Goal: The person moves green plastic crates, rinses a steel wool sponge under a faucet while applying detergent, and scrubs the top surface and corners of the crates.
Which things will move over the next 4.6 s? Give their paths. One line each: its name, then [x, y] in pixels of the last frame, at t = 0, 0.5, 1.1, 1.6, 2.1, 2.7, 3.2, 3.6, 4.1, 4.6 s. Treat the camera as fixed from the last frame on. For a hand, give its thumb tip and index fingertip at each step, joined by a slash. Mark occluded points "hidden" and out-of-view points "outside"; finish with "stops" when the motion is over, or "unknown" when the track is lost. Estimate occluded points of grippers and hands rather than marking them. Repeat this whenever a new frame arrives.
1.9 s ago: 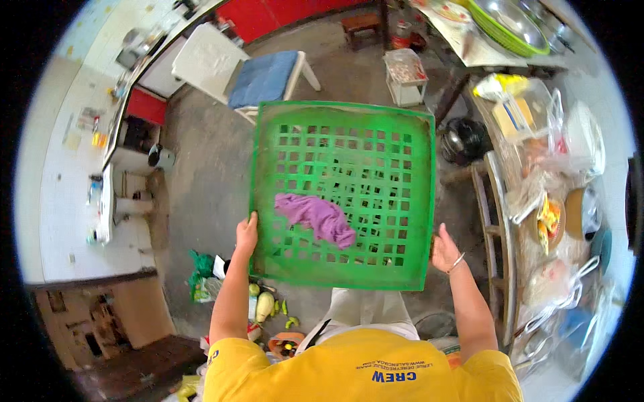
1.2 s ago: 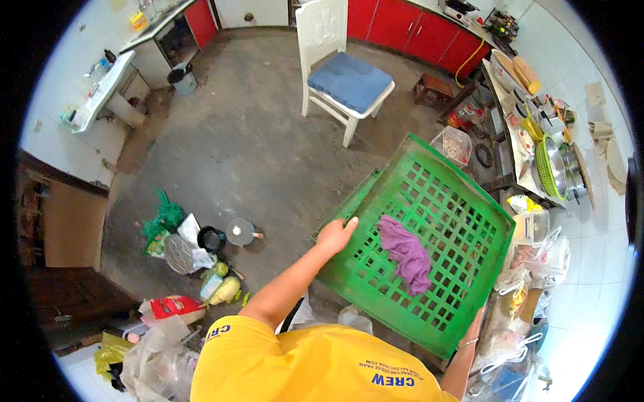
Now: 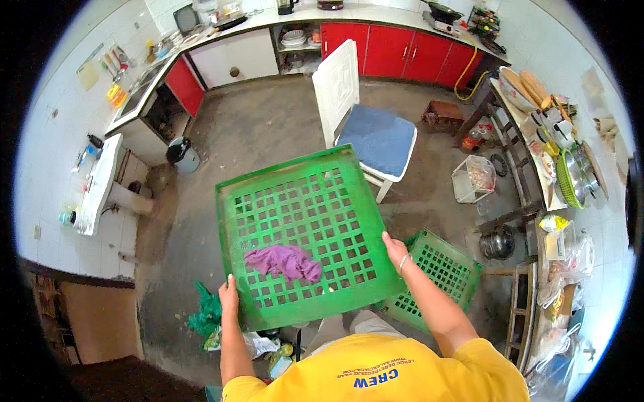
green plastic crate with legs: [302, 239] [274, 205] [267, 206] [275, 207] [315, 234] [325, 264] stops
purple cloth: [284, 262] [259, 230] [274, 227] [289, 223] [335, 235] [346, 255] [341, 256] stops
left hand: [231, 274]/[236, 283] [208, 258]/[218, 267] [245, 281]/[252, 293] [286, 277]/[295, 279] [367, 267]/[375, 262] [373, 272]/[383, 273] [370, 271]/[379, 273] [368, 287]/[346, 280] [429, 304]/[417, 303] [469, 294]/[457, 293]
right hand: [384, 233]/[381, 244] [346, 179]/[347, 194] [322, 147]/[328, 162] [299, 136]/[310, 144] [288, 179]/[297, 174] [294, 218]/[297, 213] [294, 221]/[284, 215] [300, 234]/[316, 256] [324, 234]/[313, 237] [366, 216]/[360, 220]

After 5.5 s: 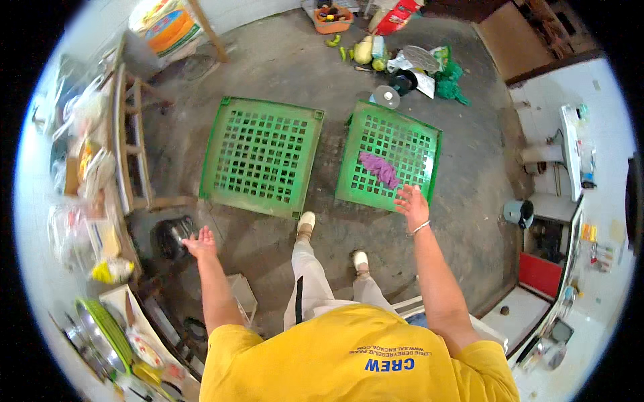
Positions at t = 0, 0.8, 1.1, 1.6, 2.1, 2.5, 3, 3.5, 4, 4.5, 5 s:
small wooden stool: hidden [287, 354] [287, 354] [287, 354] [287, 354] [287, 354] [286, 363] [300, 337] [320, 297] [319, 287] [323, 289]
left hand: [181, 238]/[192, 235] [264, 394]/[268, 383] outside/[272, 391] outside outside [271, 391]/[271, 384] [258, 373]/[261, 369] [278, 355]/[272, 353] [290, 308]/[278, 304] [289, 281]/[279, 279] [264, 281]/[264, 274]
right hand: [416, 186]/[404, 186] [402, 211]/[386, 215] [349, 265]/[335, 270] [269, 357]/[269, 358] [287, 363]/[287, 363] [298, 350]/[298, 350] [298, 352]/[303, 352] [312, 322]/[312, 316] [355, 282]/[352, 278] [356, 276]/[351, 278] [427, 294]/[412, 282]

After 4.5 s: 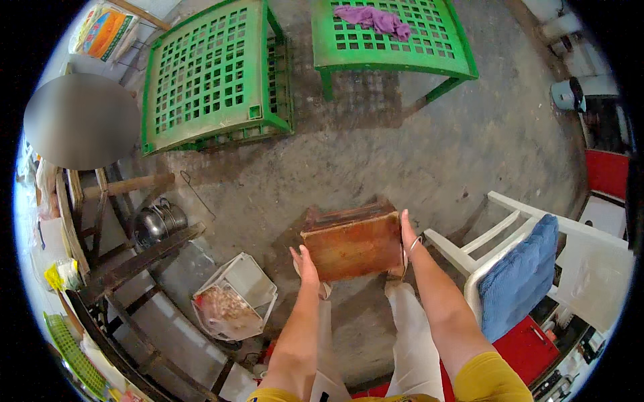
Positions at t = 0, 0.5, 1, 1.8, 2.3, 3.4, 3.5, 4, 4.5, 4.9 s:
stacked green plastic crates: [206, 75] [206, 75] [206, 75] [214, 79] [224, 43] [244, 30] stops
purple cloth: [373, 20] [373, 20] [373, 20] [373, 20] [382, 49] [385, 26] stops
left hand: [299, 245]/[289, 246] [222, 246]/[236, 237] [191, 155]/[224, 146] [258, 138]/[248, 158] [292, 91]/[269, 113] [295, 84]/[294, 104] [319, 33]/[317, 57] outside/[486, 4] [532, 1]/[515, 12] unknown
right hand: [405, 208]/[399, 216] [534, 199]/[500, 188] [489, 97]/[445, 98] [398, 12]/[372, 33] [393, 91]/[393, 114] [491, 59]/[474, 65] [527, 54]/[506, 47] [604, 102]/[591, 86] [621, 161]/[619, 152] unknown

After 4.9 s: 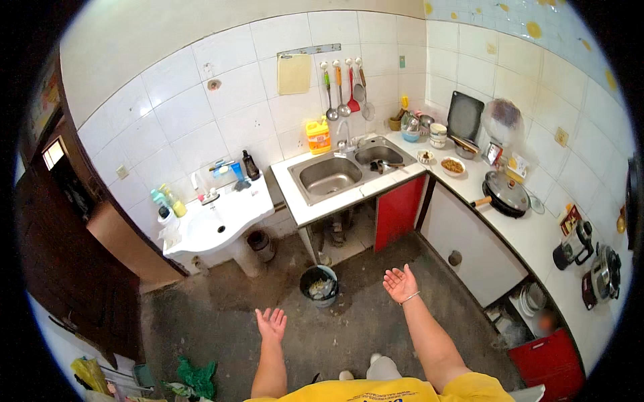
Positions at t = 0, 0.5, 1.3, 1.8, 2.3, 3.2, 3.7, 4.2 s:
dark steel wool scrubber: hidden [352, 189] [352, 189] [352, 189] [352, 189] [352, 190] [352, 190] [346, 177]
left hand: [256, 310]/[269, 309] [290, 228]/[296, 230] [308, 187]/[315, 188] [339, 170]/[340, 176] [322, 178]/[333, 179] [337, 170]/[343, 169] [346, 188]/[341, 187] [347, 181]/[342, 180]
right hand: [407, 265]/[395, 272] [381, 192]/[373, 197] [341, 154]/[347, 150] [344, 157]/[343, 153] [334, 166]/[335, 169] [340, 165]/[338, 174] [344, 168]/[341, 173] [350, 168]/[348, 170]

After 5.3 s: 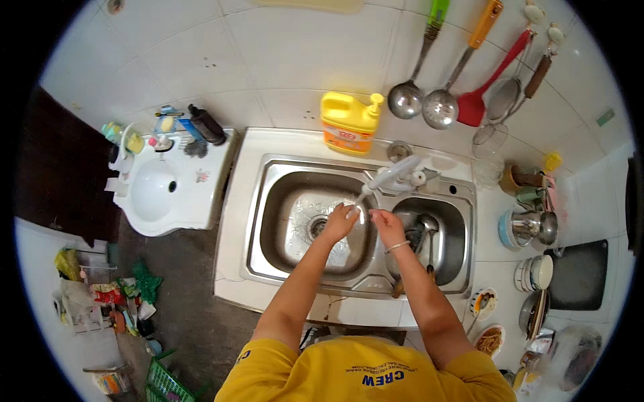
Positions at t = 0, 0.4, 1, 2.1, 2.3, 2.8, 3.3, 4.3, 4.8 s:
gray steel wool scrubber: [196, 149] [196, 149] [207, 152] [357, 211] [363, 211] [369, 217] [362, 212] [338, 210] [324, 208]
left hand: [358, 212]/[353, 208] [332, 238]/[329, 222] [198, 153]/[197, 145] [352, 208]/[358, 200] [356, 201]/[363, 195] [364, 202]/[369, 199] [356, 194]/[365, 193] [333, 208]/[338, 195] [316, 214]/[317, 200]
right hand: [376, 215]/[373, 213] [356, 224]/[358, 216] [362, 221]/[361, 221] [383, 186]/[381, 169] [384, 186]/[381, 170] [381, 186]/[382, 170] [381, 182]/[386, 170] [338, 215]/[346, 191] [358, 108]/[357, 105]

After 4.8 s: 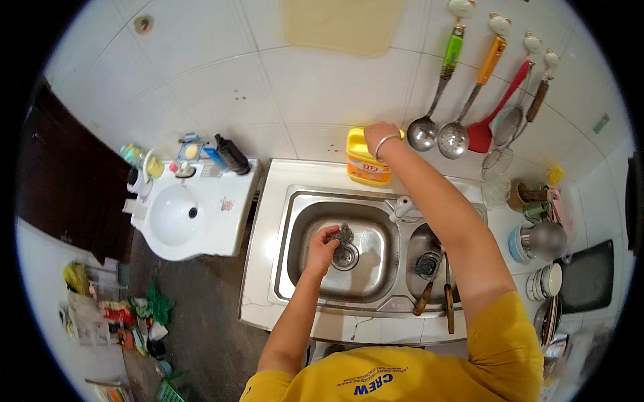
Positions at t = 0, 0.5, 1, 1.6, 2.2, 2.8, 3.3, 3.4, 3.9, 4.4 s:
gray steel wool scrubber: [342, 236] [332, 249] [316, 278] [310, 270] [295, 262] [145, 393] outside outside outside outside
yellow detergent jug: [369, 157] [338, 159] [326, 215] [317, 220] [320, 226] [148, 349] [136, 394] [141, 396] [149, 401] outside
left hand: [337, 241]/[338, 229] [325, 254]/[326, 242] [307, 279]/[305, 267] [295, 268]/[300, 257] [273, 263]/[286, 252] [142, 397]/[136, 388] unknown
right hand: [373, 142]/[372, 138] [347, 150]/[350, 138] [320, 201]/[336, 189] [315, 210]/[333, 197] [310, 211]/[321, 202] [126, 341]/[132, 335] [124, 392]/[126, 386] [130, 394]/[131, 387] [141, 400]/[142, 395] outside/[169, 401]

